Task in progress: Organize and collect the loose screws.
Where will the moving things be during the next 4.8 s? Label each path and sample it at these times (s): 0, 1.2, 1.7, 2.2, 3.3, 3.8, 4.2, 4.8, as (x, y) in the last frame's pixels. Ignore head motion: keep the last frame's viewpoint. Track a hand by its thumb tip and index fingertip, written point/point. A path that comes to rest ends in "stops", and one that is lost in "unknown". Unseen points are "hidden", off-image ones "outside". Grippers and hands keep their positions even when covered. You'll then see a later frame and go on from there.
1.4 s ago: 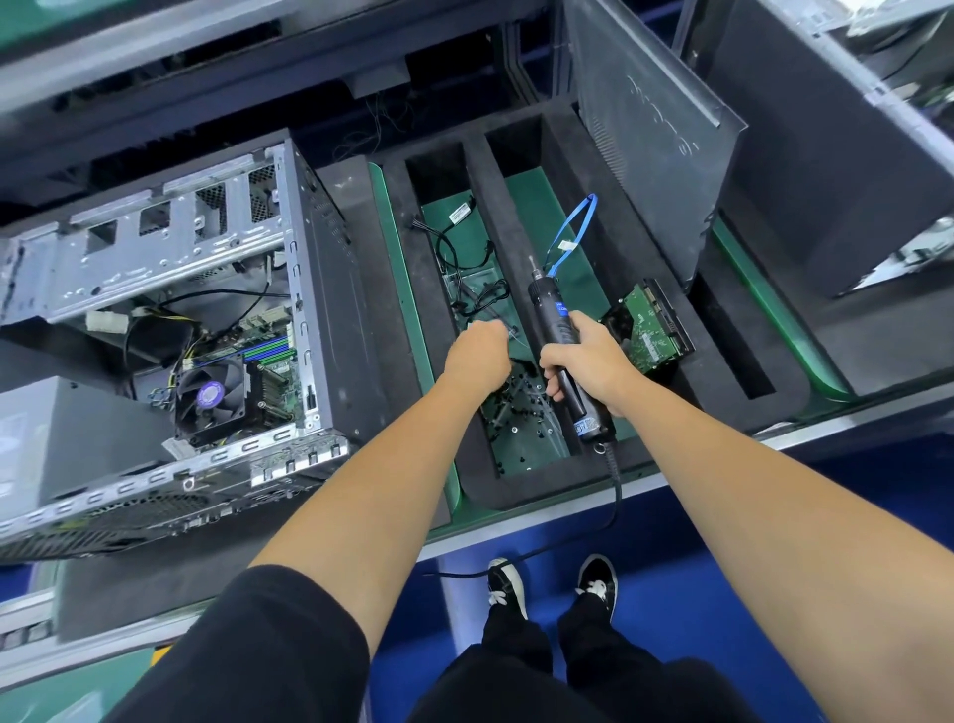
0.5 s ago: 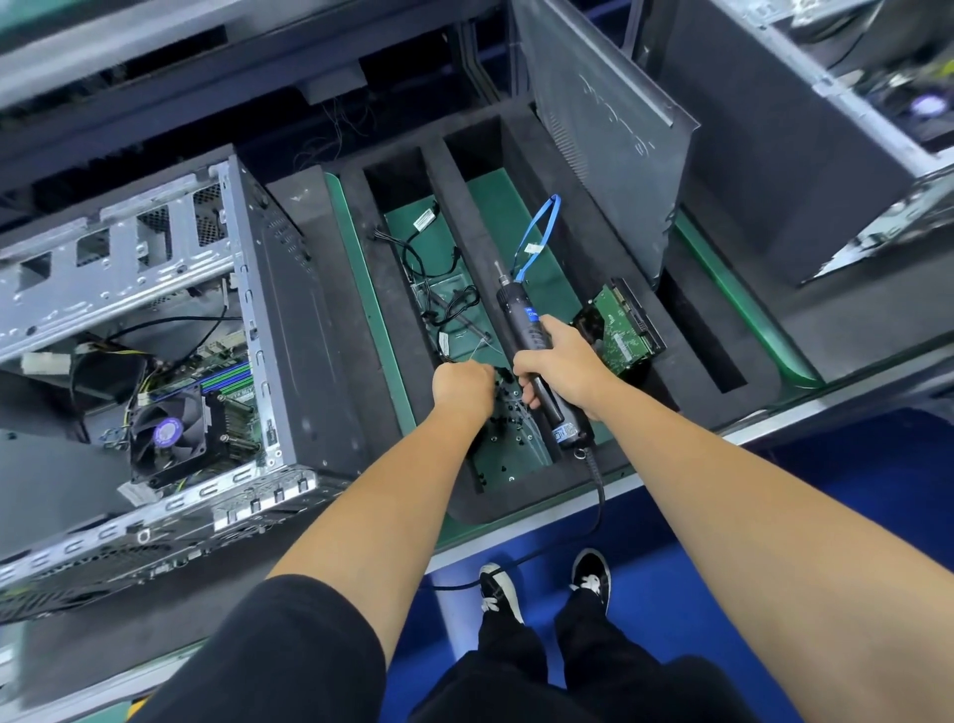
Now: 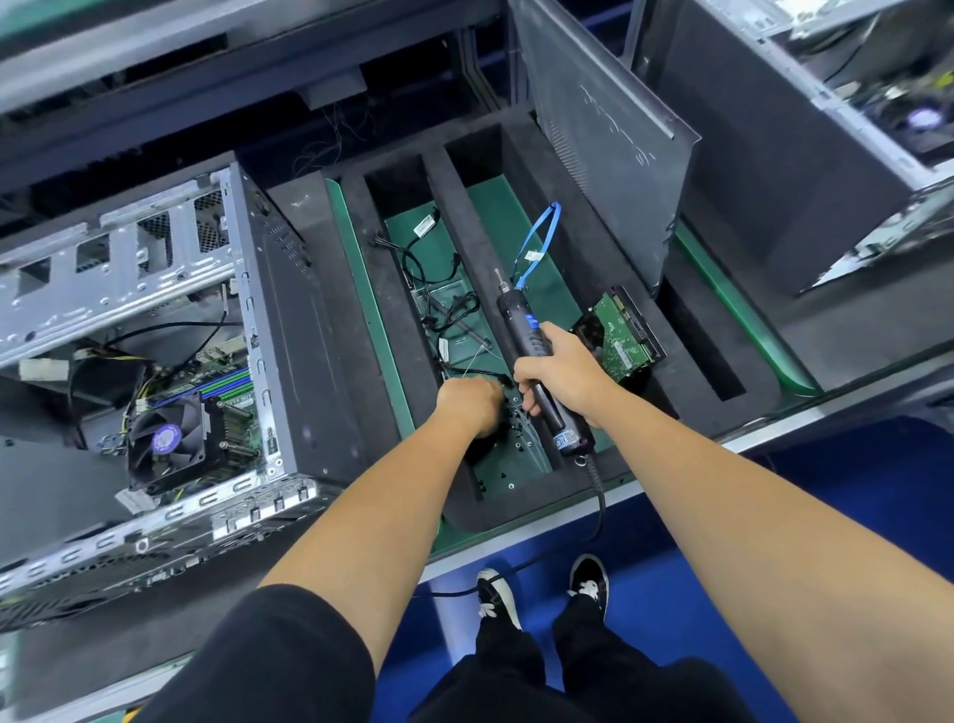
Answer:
left hand: (477, 403)/(483, 394) (498, 416)/(514, 405) (497, 413)/(509, 405) (487, 404)/(483, 378) (488, 396)/(495, 389) (500, 372)/(495, 376) (491, 365)/(497, 354) (481, 399)/(488, 397)

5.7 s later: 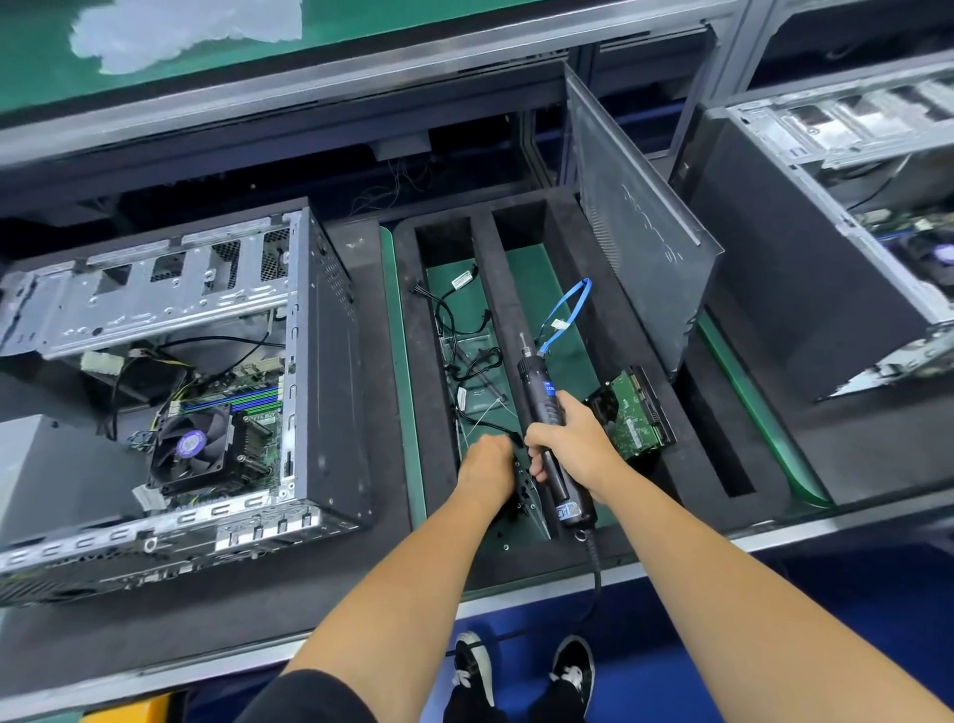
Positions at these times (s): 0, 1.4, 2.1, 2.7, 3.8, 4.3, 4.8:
black electric screwdriver: (553, 438) (555, 437) (554, 438) (554, 437) (520, 408) stops
left hand: (491, 462)/(500, 457) (514, 432)/(515, 434) (501, 451)/(511, 447) (515, 456)/(521, 462) (471, 427)/(477, 424) (482, 433)/(488, 430) (492, 459)/(503, 457)
right hand: (526, 438)/(533, 418) (525, 438)/(533, 420) (528, 438)/(534, 420) (528, 439)/(532, 423) (506, 420)/(510, 399) stops

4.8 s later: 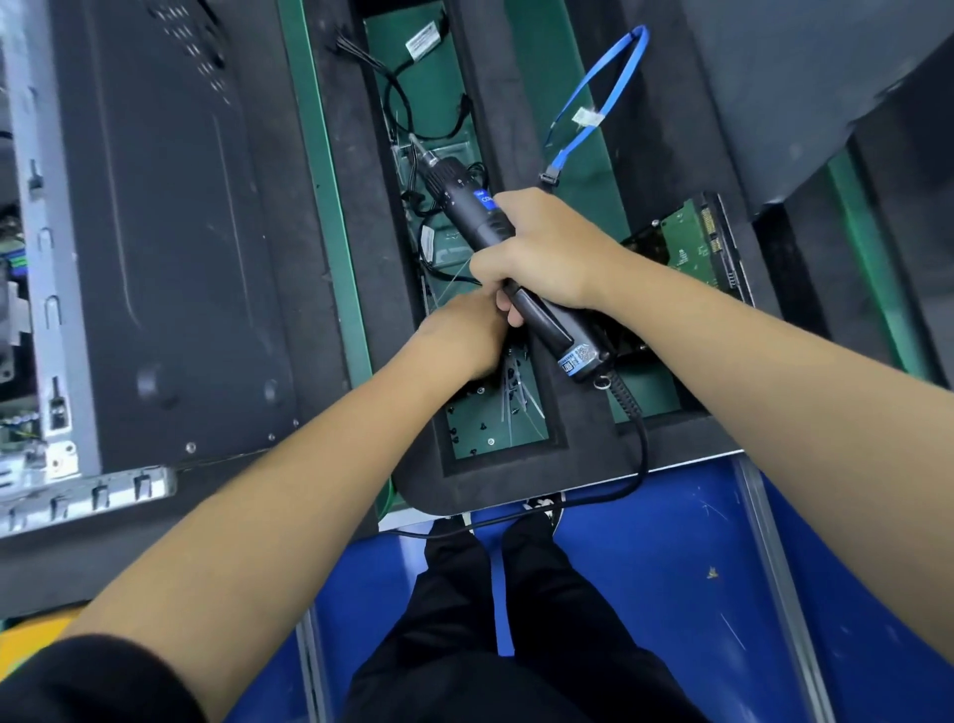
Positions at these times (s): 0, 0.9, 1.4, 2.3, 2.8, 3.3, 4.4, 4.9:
black electric screwdriver: (511, 262) (525, 248) (529, 245) stops
left hand: (474, 334)/(489, 332) (463, 302)/(467, 293) (459, 247)/(457, 245) (450, 278)/(466, 279) (455, 294)/(466, 297) (479, 319)/(486, 294) (493, 346)/(503, 332) (474, 307)/(469, 279)
right hand: (488, 278)/(503, 248) (498, 259)/(503, 244) (498, 256)/(500, 241) (497, 252)/(499, 241) (501, 250)/(495, 234) (501, 250)/(491, 231) (496, 250)/(491, 233) (500, 248)/(497, 235)

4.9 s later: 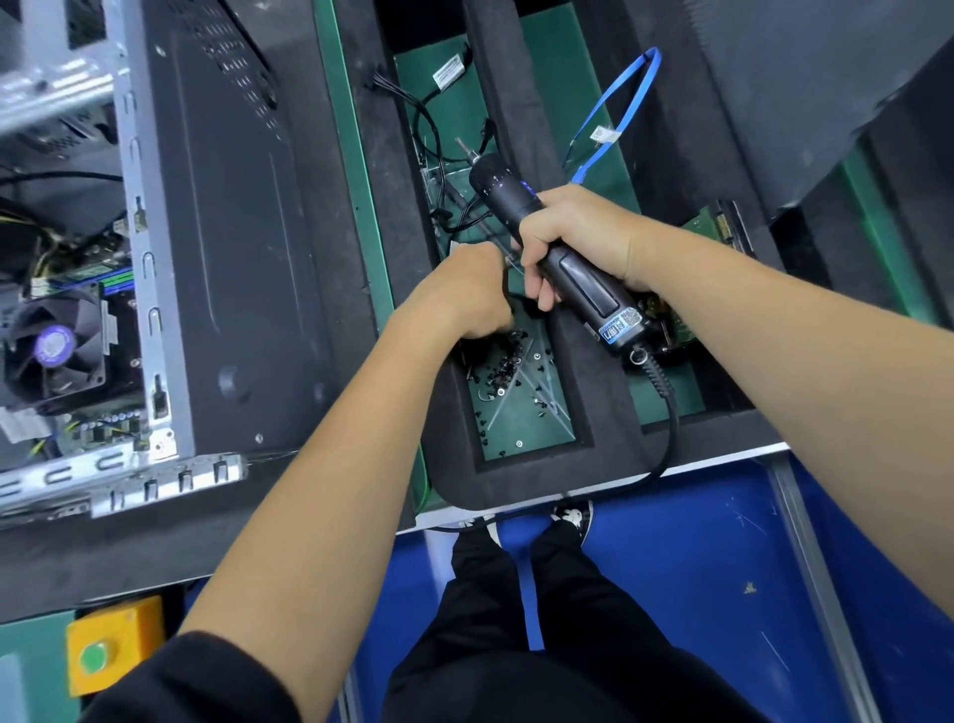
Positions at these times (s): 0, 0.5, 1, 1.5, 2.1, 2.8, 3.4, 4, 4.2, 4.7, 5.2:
left hand: (501, 314)/(496, 289) (492, 304)/(498, 290) (504, 348)/(513, 336) (526, 382)/(538, 379) (513, 362)/(521, 354) (509, 357)/(518, 351) (516, 357)/(529, 353) (537, 348)/(533, 336) (501, 310)/(516, 293) (495, 316)/(511, 295) (491, 305)/(508, 283)

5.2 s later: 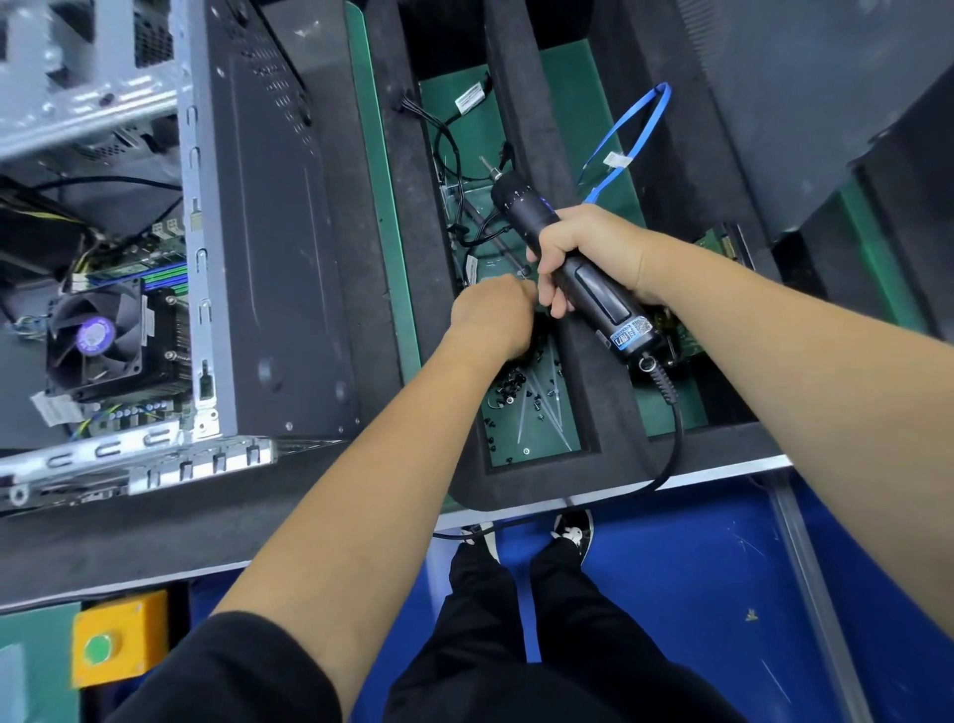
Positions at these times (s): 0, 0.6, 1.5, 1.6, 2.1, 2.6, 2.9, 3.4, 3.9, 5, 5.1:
left hand: (504, 316)/(521, 295) (518, 328)/(525, 307) (504, 317)/(521, 301) (516, 338)/(527, 305) (515, 344)/(525, 328) (511, 307)/(510, 303) (497, 275)/(492, 272) (490, 276)/(483, 276) (492, 269)/(486, 262) (506, 342)/(519, 327) (507, 344)/(520, 327)

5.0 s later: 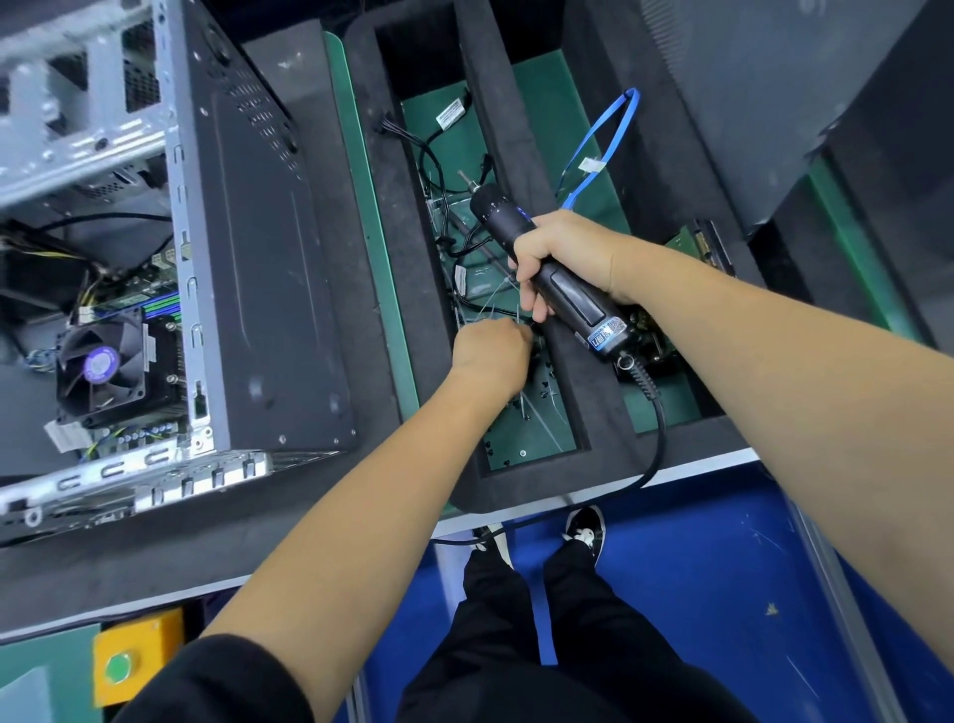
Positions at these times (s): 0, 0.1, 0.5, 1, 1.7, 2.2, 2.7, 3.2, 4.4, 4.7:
left hand: (496, 347)/(509, 332) (497, 348)/(510, 331) (498, 360)/(506, 339) (496, 357)/(504, 341) (499, 374)/(510, 361) (499, 367)/(510, 356) (503, 364)/(505, 348) (511, 332)/(485, 296) (510, 364)/(510, 344) (500, 335)/(504, 314)

